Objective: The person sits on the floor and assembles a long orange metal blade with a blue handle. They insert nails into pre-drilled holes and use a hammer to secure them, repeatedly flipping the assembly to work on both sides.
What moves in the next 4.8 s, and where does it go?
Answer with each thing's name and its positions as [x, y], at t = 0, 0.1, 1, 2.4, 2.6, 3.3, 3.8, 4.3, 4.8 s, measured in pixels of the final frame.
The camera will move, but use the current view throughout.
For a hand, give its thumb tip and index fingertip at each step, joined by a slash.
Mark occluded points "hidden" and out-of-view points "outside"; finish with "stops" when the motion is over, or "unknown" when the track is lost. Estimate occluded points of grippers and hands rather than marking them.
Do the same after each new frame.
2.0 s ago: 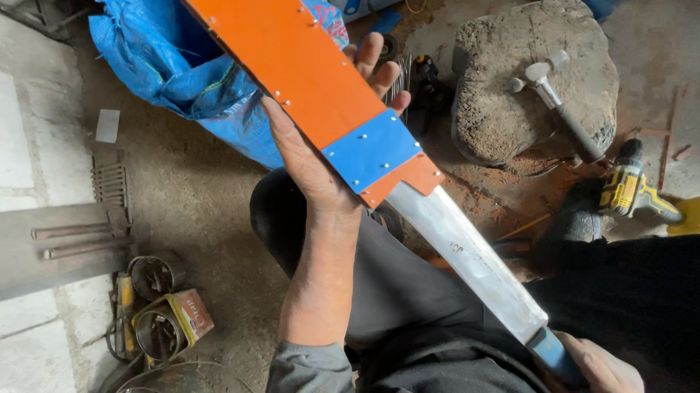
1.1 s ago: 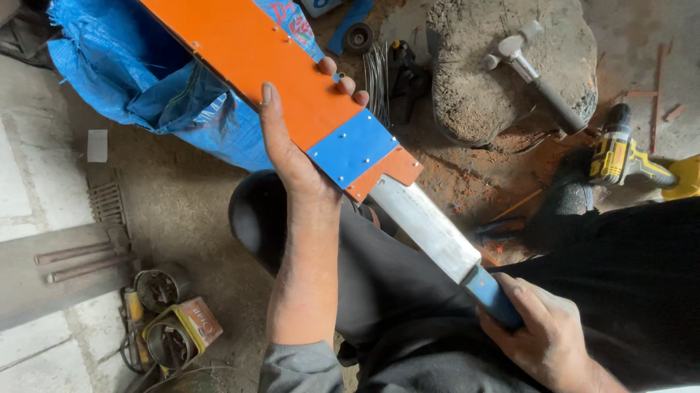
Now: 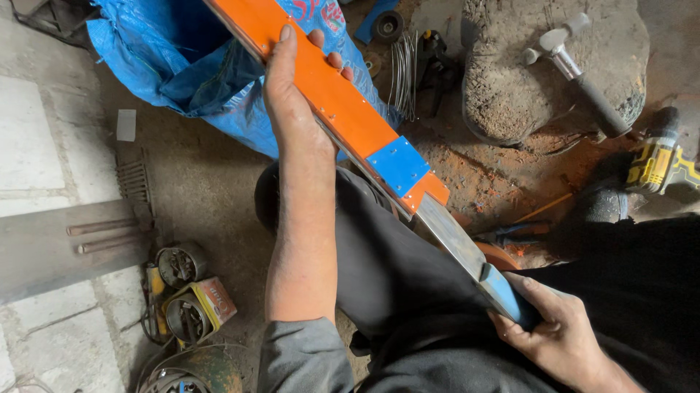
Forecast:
orange and black sheath with blue band: [325, 93] [330, 92] [352, 99] [391, 76] [391, 79] [406, 78] [405, 78] [410, 81] [394, 68]
large knife with blue handle: [481, 267] [478, 265] [464, 236] [476, 217] [475, 219] [484, 221] [495, 227] [490, 230] [484, 223]
left hand: [281, 34]/[296, 25] [285, 35]/[301, 27] [326, 47]/[333, 48] [462, 182]/[440, 115] [463, 183]/[445, 119] [447, 160]/[436, 121] [452, 177]/[456, 153] [458, 175]/[458, 142] [450, 177]/[443, 98]
right hand: [500, 319]/[498, 276] [496, 313]/[496, 273] [461, 269]/[459, 237] [467, 241]/[465, 208] [468, 242]/[465, 208] [479, 250]/[466, 231] [493, 252]/[471, 243] [482, 255]/[471, 241] [476, 247]/[480, 202]

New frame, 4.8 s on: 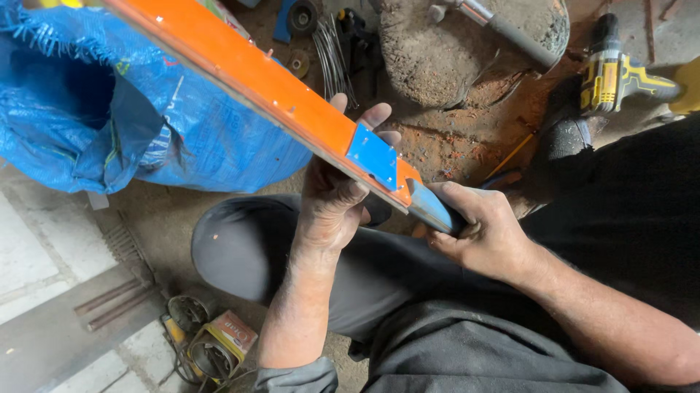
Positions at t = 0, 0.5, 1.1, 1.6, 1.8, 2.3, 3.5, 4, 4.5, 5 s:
orange and black sheath with blue band: [268, 93] [267, 86] [251, 138] [247, 143] [247, 142] [250, 138] [245, 153] [241, 163] [260, 164] [257, 162]
large knife with blue handle: [432, 207] [434, 205] [420, 213] [411, 217] [410, 218] [411, 214] [427, 212] [418, 217] [414, 229] [415, 226]
left hand: [361, 192]/[343, 98] [342, 190]/[348, 105] [206, 153]/[262, 105] [221, 152]/[261, 114] [224, 152]/[259, 113] [225, 151]/[259, 99] [10, 166]/[41, 57] [111, 161]/[142, 89] [182, 119]/[195, 108] [185, 130]/[179, 108]
right hand: [432, 234]/[421, 189] [431, 228]/[424, 182] [417, 234]/[423, 193] [412, 235]/[415, 197] [413, 234]/[416, 198] [415, 233]/[419, 198] [415, 226]/[424, 200] [415, 235]/[415, 202] [409, 244]/[414, 221] [413, 242]/[414, 217]

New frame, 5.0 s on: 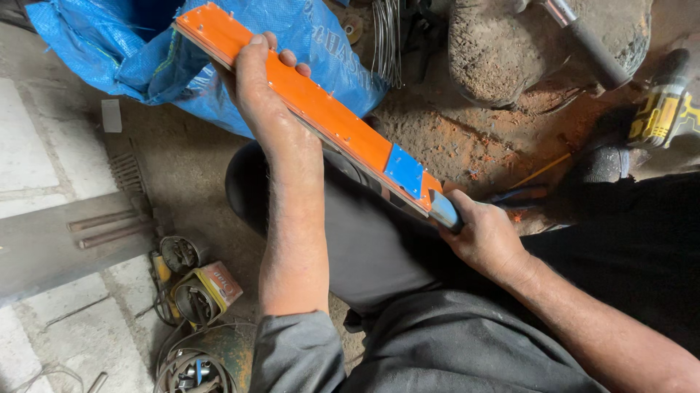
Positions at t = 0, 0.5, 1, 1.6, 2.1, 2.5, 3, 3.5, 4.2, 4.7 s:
orange and black sheath with blue band: [312, 107] [314, 102] [356, 91] [370, 95] [372, 93] [370, 92] [373, 91] [393, 109] [392, 103] [386, 83]
large knife with blue handle: [444, 211] [437, 217] [443, 212] [446, 206] [448, 206] [447, 205] [451, 206] [458, 217] [457, 215] [470, 167]
left hand: [255, 53]/[247, 33] [262, 40]/[244, 19] [341, 36]/[281, 14] [367, 57]/[359, 34] [357, 60]/[358, 27] [353, 57]/[361, 29] [342, 50]/[348, 33] [382, 68]/[311, 27] [373, 67]/[300, 27] [361, 68]/[333, 36]
right hand: [438, 226]/[444, 202] [427, 238]/[430, 223] [430, 239]/[430, 220] [435, 227]/[443, 210] [435, 225]/[445, 204] [436, 227]/[446, 206] [437, 235]/[439, 219] [445, 244]/[437, 236] [437, 239]/[437, 234] [458, 189]/[472, 175]

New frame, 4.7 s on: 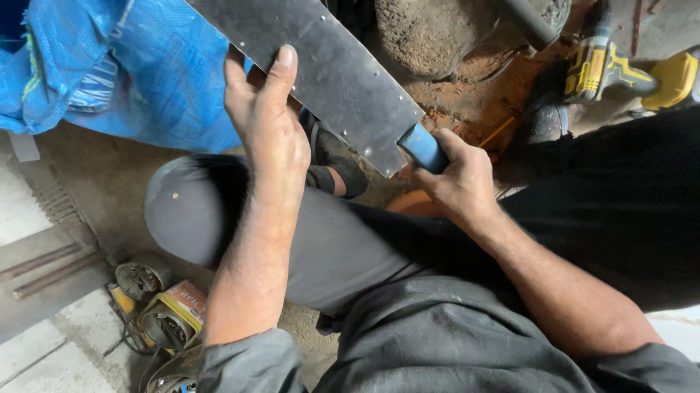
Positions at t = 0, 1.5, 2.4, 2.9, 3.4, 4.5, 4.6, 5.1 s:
orange and black sheath with blue band: [319, 71] [427, 111] [401, 121] [404, 126] [391, 120] [353, 142] [356, 150] [357, 150]
large knife with blue handle: [423, 148] outside outside outside outside outside outside outside
left hand: [288, 58]/[252, 24] [413, 84]/[390, 20] [334, 66]/[345, 49] [337, 67]/[347, 54] [312, 44]/[331, 24] [306, 35]/[346, 49] [304, 37]/[344, 48] [308, 40]/[344, 55]
right hand: [414, 172]/[426, 156] [578, 46]/outside [436, 110]/[415, 99] [437, 115]/[415, 100] [413, 157]/[407, 106] [401, 137]/[403, 118] [401, 126]/[405, 115] [387, 146]/[383, 128]

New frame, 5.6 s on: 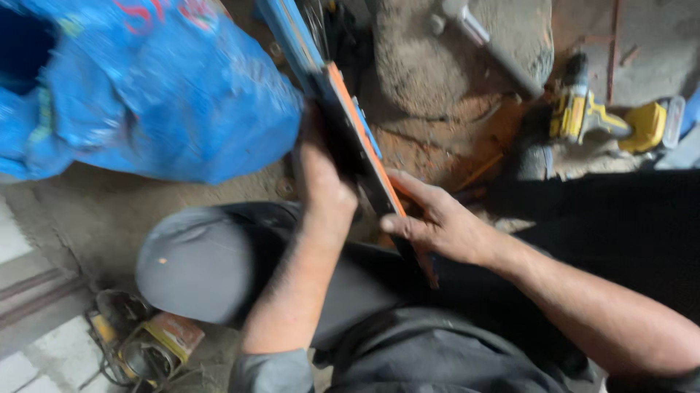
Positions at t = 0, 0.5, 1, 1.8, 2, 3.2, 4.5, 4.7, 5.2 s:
orange and black sheath with blue band: [374, 180] [246, 219] [232, 263] [248, 274] [245, 271] [364, 290] [397, 279] [403, 285] [405, 295]
large knife with blue handle: [293, 38] [223, 128] [164, 203] [176, 211] [179, 213] [354, 89] [380, 55] [381, 62] [411, 89]
small metal nail: hidden hidden hidden hidden hidden hidden [506, 225] [504, 226] [491, 220]
left hand: [308, 107]/[335, 97] [180, 187]/[196, 166] [198, 183]/[196, 178] [220, 154]/[219, 157] [217, 153]/[217, 157] [356, 230]/[337, 207] [364, 190]/[376, 157] [372, 207]/[379, 161] [401, 223]/[379, 206]
right hand: [386, 225]/[377, 182] [399, 170]/[392, 167] [435, 227]/[436, 222] [384, 164]/[371, 159] [383, 164]/[377, 160] [462, 210]/[462, 197] [512, 238]/[504, 229] [513, 237]/[505, 229] [496, 231]/[498, 218]

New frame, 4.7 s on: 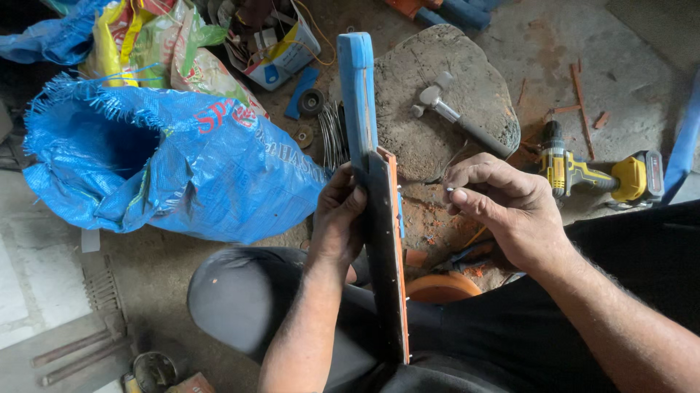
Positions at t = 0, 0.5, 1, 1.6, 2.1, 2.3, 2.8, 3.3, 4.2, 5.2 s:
orange and black sheath with blue band: [389, 257] [388, 256] [392, 281] [388, 294] [391, 299] [391, 301] [396, 294] [394, 301] [384, 295] [370, 285]
large knife with blue handle: [358, 96] [374, 106] [394, 118] [411, 123] [420, 124] [420, 123] [415, 127] [406, 128] [415, 111] [350, 111]
small metal nail: [450, 190] [443, 191] [402, 205] [399, 217] [404, 219] [404, 220] hidden hidden hidden [463, 164]
left hand: [360, 191]/[365, 164] [380, 199]/[363, 187] [396, 233]/[382, 180] [412, 246]/[404, 173] [416, 248]/[407, 175] [415, 248]/[407, 175] [415, 252]/[392, 178] [418, 256]/[374, 184] [416, 227]/[409, 187] [347, 216]/[360, 151]
right hand: [456, 196]/[451, 193] [449, 199]/[448, 189] [407, 214]/[408, 196] [410, 224]/[407, 205] [410, 228]/[411, 208] [410, 227]/[410, 209] [421, 224]/[410, 212] [415, 219]/[408, 215] [417, 204]/[414, 193] [451, 174]/[446, 166]

